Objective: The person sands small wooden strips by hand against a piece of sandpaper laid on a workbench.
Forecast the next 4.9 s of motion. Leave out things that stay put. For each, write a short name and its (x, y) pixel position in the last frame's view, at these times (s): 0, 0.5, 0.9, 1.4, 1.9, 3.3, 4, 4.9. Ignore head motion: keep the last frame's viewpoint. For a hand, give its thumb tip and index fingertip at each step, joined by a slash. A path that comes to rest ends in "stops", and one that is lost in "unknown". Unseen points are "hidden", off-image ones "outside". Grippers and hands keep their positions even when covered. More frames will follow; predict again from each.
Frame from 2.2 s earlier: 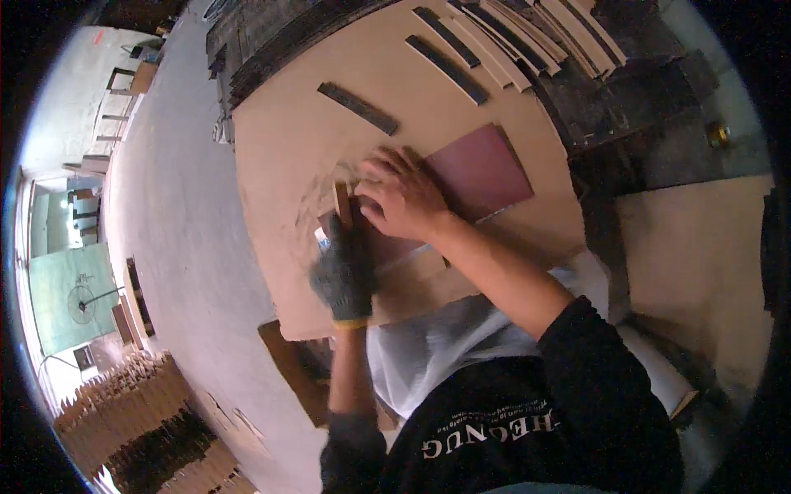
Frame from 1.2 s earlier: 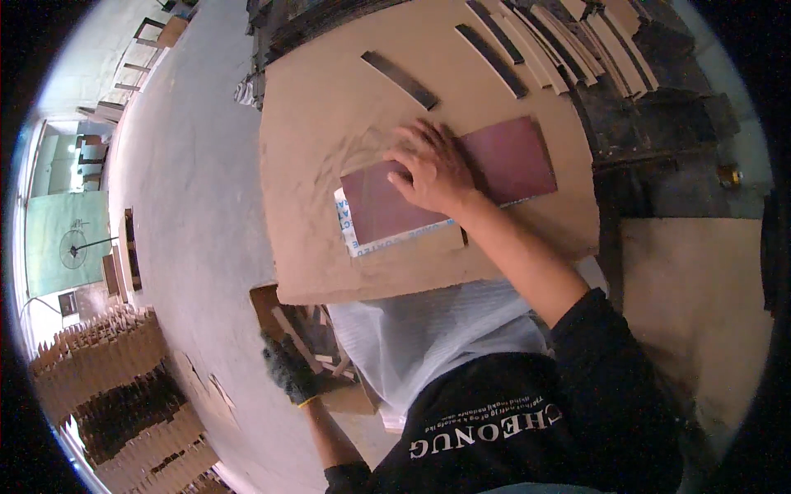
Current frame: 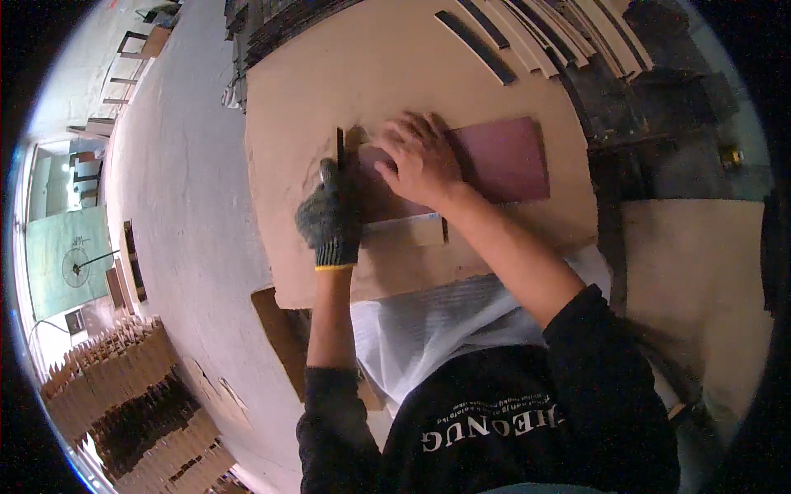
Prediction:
small dark-faced wooden strip: (340, 163) (332, 201) (345, 183) (351, 197) (343, 219) (359, 214) hidden hidden
left hand: (342, 200)/(328, 175) (344, 218)/(330, 197) (352, 209)/(339, 185) (348, 227)/(337, 201) (364, 237)/(336, 219) (366, 242)/(342, 214) (326, 280)/(312, 269) (335, 33)/(362, 21)
right hand: (380, 163)/(380, 144) (378, 169)/(377, 149) (384, 169)/(382, 149) (378, 164)/(376, 144) (381, 167)/(380, 148) (377, 166)/(376, 149) (492, 130)/(495, 126) (539, 300)/(537, 268)

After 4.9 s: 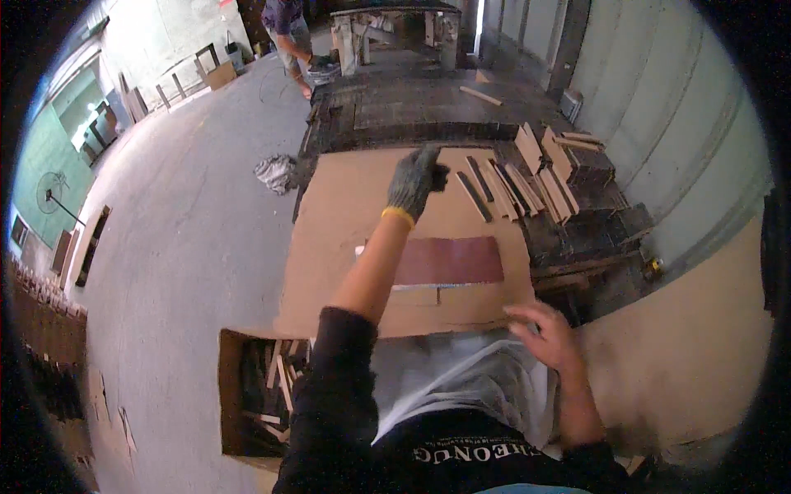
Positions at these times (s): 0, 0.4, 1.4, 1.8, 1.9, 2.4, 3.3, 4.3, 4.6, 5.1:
small dark-faced wooden strip: (473, 196) (473, 196) (473, 196) (473, 196) (473, 196) (473, 196) (473, 196) (473, 196) (476, 188) (397, 226)
left hand: (433, 151)/(441, 152) (444, 151)/(438, 150) (568, 335)/(574, 328) (587, 366)/(587, 358) (586, 360)/(584, 351) (569, 342)/(575, 334) (533, 238)/(530, 216) (306, 260)/(304, 243) (376, 265)/(378, 246) (401, 249)/(403, 249)
right hand: (512, 333)/(509, 315) (396, 332)/(403, 320) (594, 193)/(600, 199) (585, 205)/(591, 205) (583, 213)/(591, 214) (587, 200)/(590, 203) (529, 216)/(528, 211) (570, 259)/(569, 249) (479, 211)/(487, 202) (416, 271)/(422, 255)

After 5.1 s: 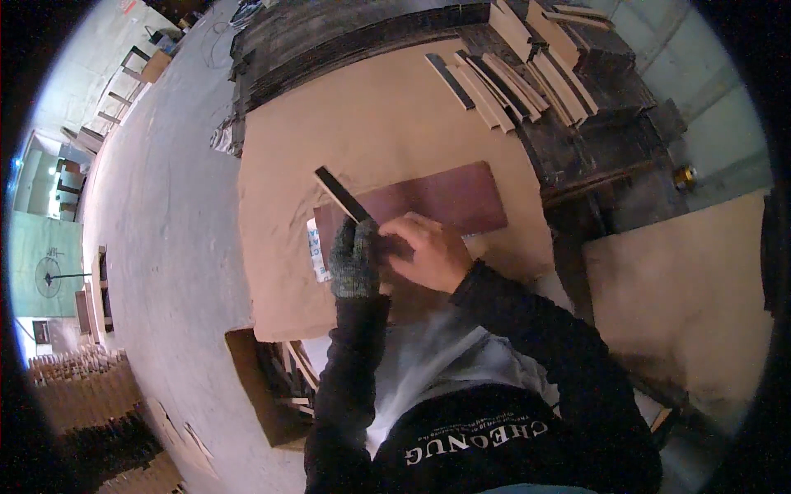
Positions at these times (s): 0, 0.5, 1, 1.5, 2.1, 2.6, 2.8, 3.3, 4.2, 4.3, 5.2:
small dark-faced wooden strip: (346, 201) (338, 247) (336, 256) (335, 260) (341, 232) (347, 217) (346, 234) (349, 235) (356, 247) (359, 247) (360, 239)
left hand: (361, 226)/(367, 219) (342, 292)/(329, 259) (343, 292)/(327, 258) (349, 300)/(334, 274) (355, 257)/(339, 232) (358, 248)/(342, 225) (360, 251)/(345, 228) (363, 254)/(349, 231) (361, 255)/(348, 234) (361, 256)/(348, 235) (358, 260)/(344, 248)
right hand: (386, 252)/(388, 230) (368, 211)/(369, 196) (366, 222)/(369, 212) (367, 214)/(368, 198) (368, 213)/(370, 197) (370, 211)/(371, 195) (369, 213)/(371, 195) (372, 212)/(371, 194) (373, 209)/(372, 194) (374, 210)/(373, 194) (387, 210)/(387, 194)

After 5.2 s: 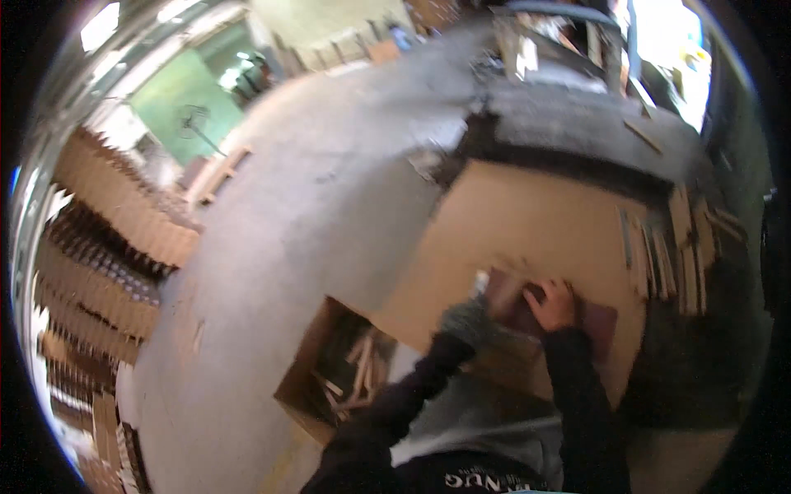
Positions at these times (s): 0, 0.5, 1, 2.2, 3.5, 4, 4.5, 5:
small dark-faced wooden strip: (501, 300) (485, 290) (526, 273) (527, 292) (539, 278) (530, 279) (539, 273) (536, 273)
left hand: (486, 314)/(481, 299) (487, 320)/(483, 290) (522, 285)/(517, 261) (528, 293)/(525, 276) (540, 275)/(537, 262) (530, 290)/(525, 277) (541, 288)/(538, 269) (542, 287)/(537, 267)
right hand: (528, 292)/(535, 281) (515, 297)/(518, 281) (531, 285)/(544, 272) (538, 292)/(560, 288) (542, 286)/(563, 286) (544, 287)/(567, 282) stops

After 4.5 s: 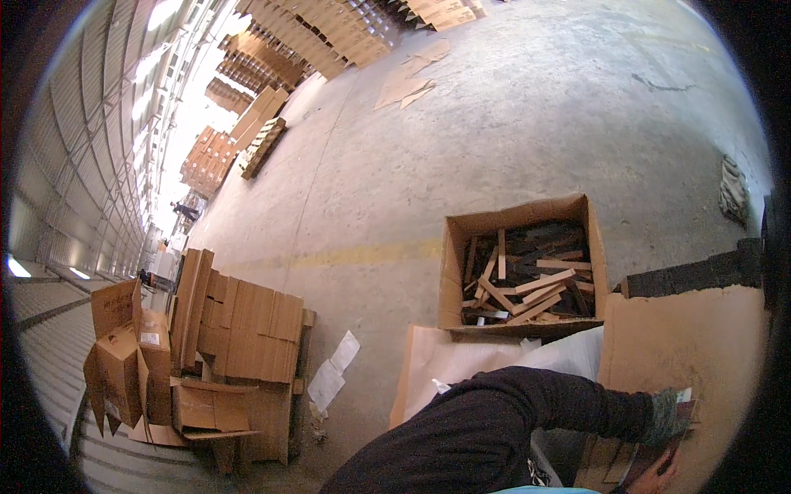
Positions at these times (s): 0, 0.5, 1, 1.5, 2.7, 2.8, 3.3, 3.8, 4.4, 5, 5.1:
small dark-faced wooden strip: (681, 426) (682, 426) (679, 429) (674, 435) (681, 431) (679, 431) (680, 397) (692, 405) (699, 414) (578, 319) hidden
left hand: (667, 435)/(685, 422) (669, 438)/(687, 425) (668, 433)/(687, 423) (681, 434)/(696, 421) (674, 433)/(694, 420) (670, 434)/(691, 421) (644, 405)/(672, 399) (668, 398)/(692, 399) (660, 405)/(687, 410) (608, 270)/(621, 246) (679, 338)/(696, 323)
right hand: (668, 447)/(667, 464) (667, 449)/(666, 464) (670, 445)/(676, 450) (674, 444)/(679, 447) (665, 451)/(674, 454) (663, 453)/(672, 455) (675, 425)/(685, 421) (667, 427)/(674, 428) (671, 431)/(681, 432) stops

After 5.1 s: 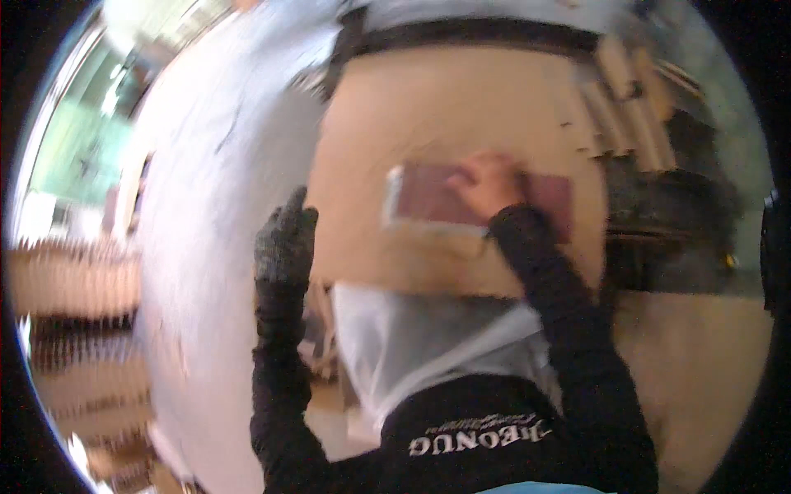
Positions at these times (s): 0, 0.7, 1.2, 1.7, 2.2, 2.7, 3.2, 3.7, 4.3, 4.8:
small dark-faced wooden strip: (537, 90) (537, 90) (538, 91) (521, 92) (472, 110) (406, 214) (412, 214) (392, 225) (418, 215) (441, 173)
small light wooden strip: (557, 111) (557, 111) (560, 121) (524, 107) (451, 131) stops
left hand: (300, 224)/(290, 204) (522, 110)/(518, 93) (541, 96)/(524, 72) (525, 84)/(520, 65) (461, 118)/(444, 118) (393, 236)/(392, 211) (398, 240)/(400, 214) (388, 243)/(386, 229) (430, 227)/(426, 196) (429, 216)/(424, 181)
right hand: (440, 182)/(447, 169) (424, 209)/(427, 195) (434, 208)/(439, 192) (438, 213)/(444, 193) (438, 187)/(443, 172) (444, 204)/(448, 186) (444, 205)/(455, 189) (430, 200)/(443, 180) (451, 203)/(455, 187) (453, 215)/(456, 197)

